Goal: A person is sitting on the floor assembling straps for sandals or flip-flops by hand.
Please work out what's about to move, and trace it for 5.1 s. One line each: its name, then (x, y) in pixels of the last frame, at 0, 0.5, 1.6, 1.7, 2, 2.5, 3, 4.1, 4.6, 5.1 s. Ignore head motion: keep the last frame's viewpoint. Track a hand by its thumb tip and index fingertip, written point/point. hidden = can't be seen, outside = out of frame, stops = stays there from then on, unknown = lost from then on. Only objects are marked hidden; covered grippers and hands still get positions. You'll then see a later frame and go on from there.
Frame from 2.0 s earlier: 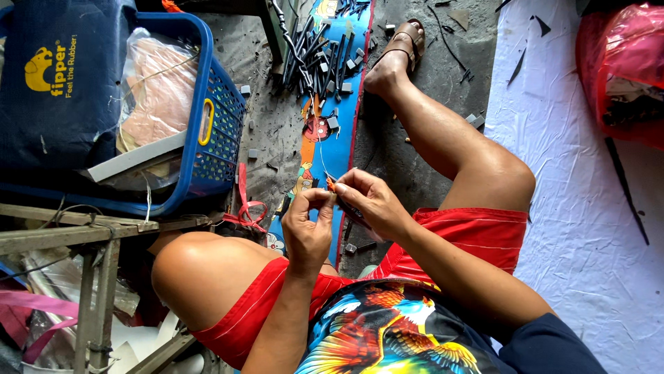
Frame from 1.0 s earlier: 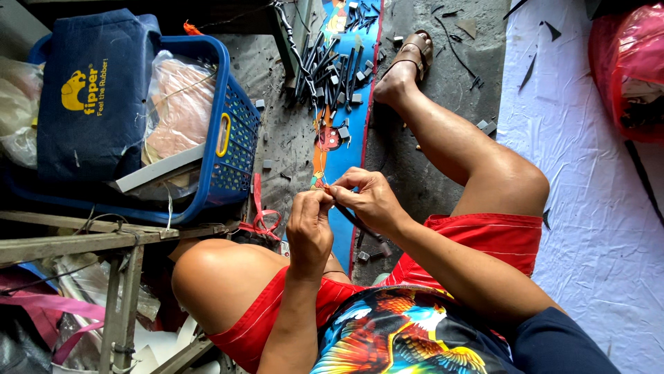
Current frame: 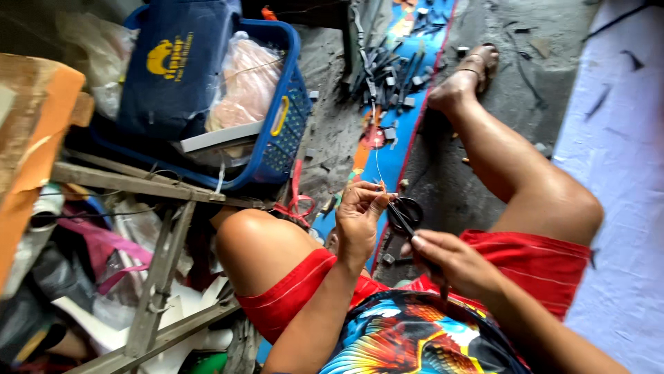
black cable piece with grey plug: (412, 237) (449, 225) (418, 230) (419, 213) (437, 113) (412, 64) (388, 58) (324, 72) (349, 62) (372, 59)
left hand: (386, 195)/(381, 197) (439, 183)/(433, 186) (424, 196)/(432, 183) (423, 184)/(432, 173) (424, 119)/(433, 114) (370, 48)/(370, 46) (368, 35)/(374, 33) (300, 38)/(318, 35) (330, 34)/(346, 34) (352, 45)/(381, 52)
right hand: (416, 240)/(408, 256) (454, 241)/(448, 258) (494, 180)/(477, 185) (484, 145)/(459, 158) (494, 50)/(491, 68) (456, 76)/(452, 80) (418, 83)/(413, 88) (374, 114)/(377, 99) (381, 92)/(374, 103) (388, 77)/(384, 92)

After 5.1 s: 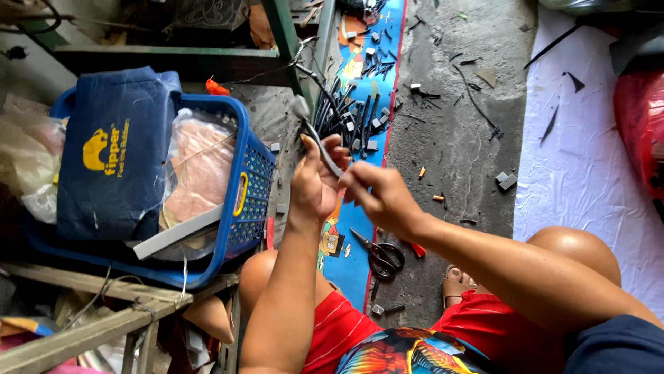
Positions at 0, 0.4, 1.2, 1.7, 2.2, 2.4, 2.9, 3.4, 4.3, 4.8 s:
black cable piece with grey plug: (326, 156) (318, 145) (320, 144) (316, 143) (317, 144) (315, 145) (318, 143) (314, 139) (310, 147) (309, 144)
left hand: (303, 141)/(334, 140) (331, 148)/(340, 147) (345, 146)/(356, 154) (339, 147)/(344, 155) (337, 146)/(345, 156) (337, 146)/(343, 158) (340, 148)/(346, 155) (339, 151)/(346, 156) (322, 146)/(329, 147) (330, 147)/(333, 145)
right hand: (345, 178)/(344, 192) (352, 162)/(340, 169) (349, 157)/(345, 172) (346, 164)/(340, 175) (359, 159)/(355, 170) (353, 162)/(354, 169) (361, 152)/(351, 156) (356, 156)/(348, 162) (354, 156)/(347, 161) (349, 163)/(347, 167)

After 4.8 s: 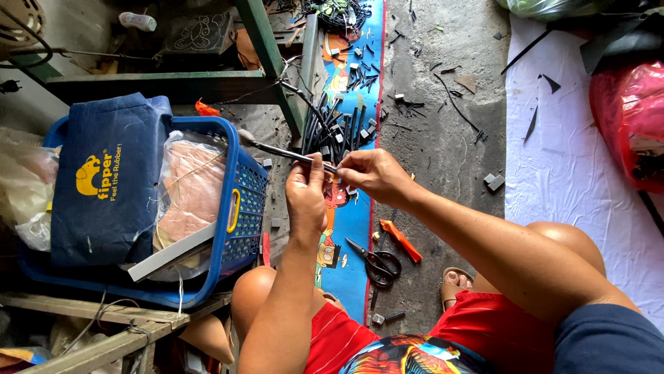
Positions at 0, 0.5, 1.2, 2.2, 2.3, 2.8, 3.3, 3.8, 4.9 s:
black cable piece with grey plug: (298, 157) (300, 152) (348, 186) (273, 193) (278, 192) (282, 183) (263, 191) (306, 197) (362, 169)
left hand: (318, 159)/(322, 157) (320, 158)/(324, 167) (323, 156)/(328, 157) (230, 165)/(245, 166) (237, 162)/(252, 164) (263, 153)/(266, 144) (251, 164)/(262, 154) (311, 177)/(324, 168) (375, 164)/(378, 161)
right hand: (337, 173)/(335, 177) (339, 172)/(336, 179) (330, 166)/(332, 186) (314, 225)/(314, 210) (316, 212)/(318, 210) (335, 222)/(333, 209) (389, 269)/(389, 265) (328, 165)/(324, 152) (387, 164)/(385, 161)

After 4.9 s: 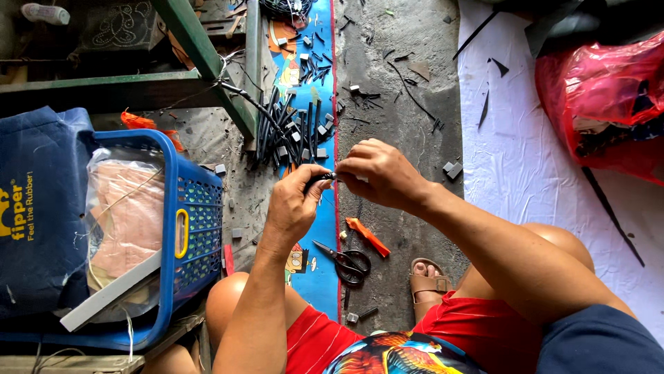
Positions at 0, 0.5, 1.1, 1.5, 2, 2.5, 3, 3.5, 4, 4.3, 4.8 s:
black cable piece with grey plug: (313, 184) (308, 186) (307, 191) (306, 211) (305, 210) (306, 208) (303, 197) (300, 197) (304, 200) (309, 194) (315, 195)
left hand: (326, 178)/(330, 174) (325, 180)/(327, 174) (324, 185)/(326, 180) (320, 177)/(326, 185) (315, 179)/(323, 180) (315, 179)/(321, 181) (315, 180)/(319, 182) (312, 180)/(318, 180) (314, 182)/(315, 181) (311, 186)/(322, 177) (326, 191)/(325, 182)
right hand: (339, 176)/(337, 174) (329, 181)/(331, 183) (331, 185)/(328, 185) (328, 181)/(328, 184) (329, 178)/(326, 174) (329, 176)/(322, 174) (328, 183)/(324, 175) (326, 184)/(320, 168) (321, 175)/(322, 172) (332, 174)/(337, 173) (336, 172)/(341, 170)

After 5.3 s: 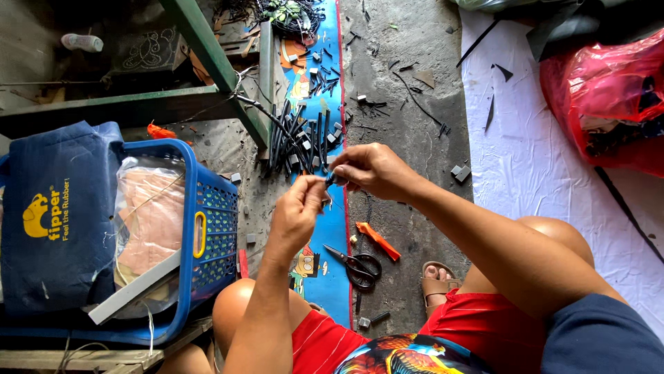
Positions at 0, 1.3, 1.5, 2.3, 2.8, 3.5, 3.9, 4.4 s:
black cable piece with grey plug: (320, 191) (308, 198) (308, 199) (303, 202) (302, 203) (250, 218) (233, 216) (236, 216)
black-handled scissors: (355, 266) (355, 266) (355, 266) (355, 266) (355, 266) (355, 266) (352, 257) (302, 214)
left hand: (319, 182)/(329, 184) (318, 183)/(325, 192) (317, 185)/(323, 196) (305, 180)/(310, 198) (312, 192)/(320, 196) (247, 182)/(254, 183) (230, 186)/(243, 186) (239, 194)/(249, 196)
right hand: (336, 169)/(329, 168) (325, 181)/(327, 178) (325, 187)/(325, 187) (318, 195)/(316, 173) (324, 182)/(323, 185) (368, 248)/(369, 241) (356, 269)/(362, 258) (289, 225)/(298, 213)

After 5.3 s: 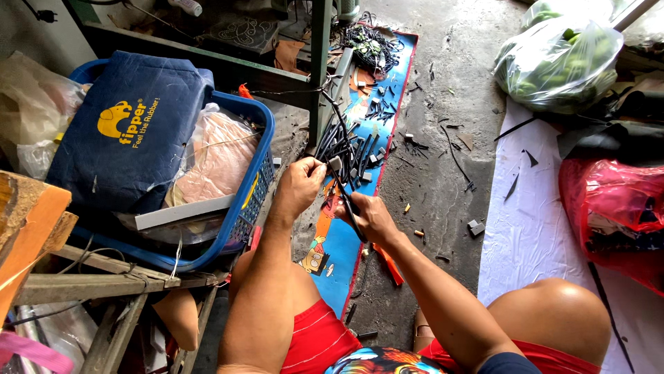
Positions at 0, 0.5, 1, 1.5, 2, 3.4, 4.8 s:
black cable piece with grey plug: (313, 182) (317, 165) (343, 162) (364, 154) (346, 169) (335, 178) (345, 159)
black-handled scissors: (350, 208) (350, 277) stops
left hand: (321, 171)/(329, 174) (325, 168)/(327, 151) (370, 181)/(366, 161) (342, 142)/(344, 141) (324, 139)/(336, 143) (301, 143)/(312, 141) (291, 140)/(294, 147)
right hand: (334, 213)/(350, 216) (348, 259)/(358, 249) (375, 201)/(384, 163) (390, 185)/(386, 190) (370, 199)/(367, 209) (365, 206)/(366, 196) (409, 174)/(410, 182)

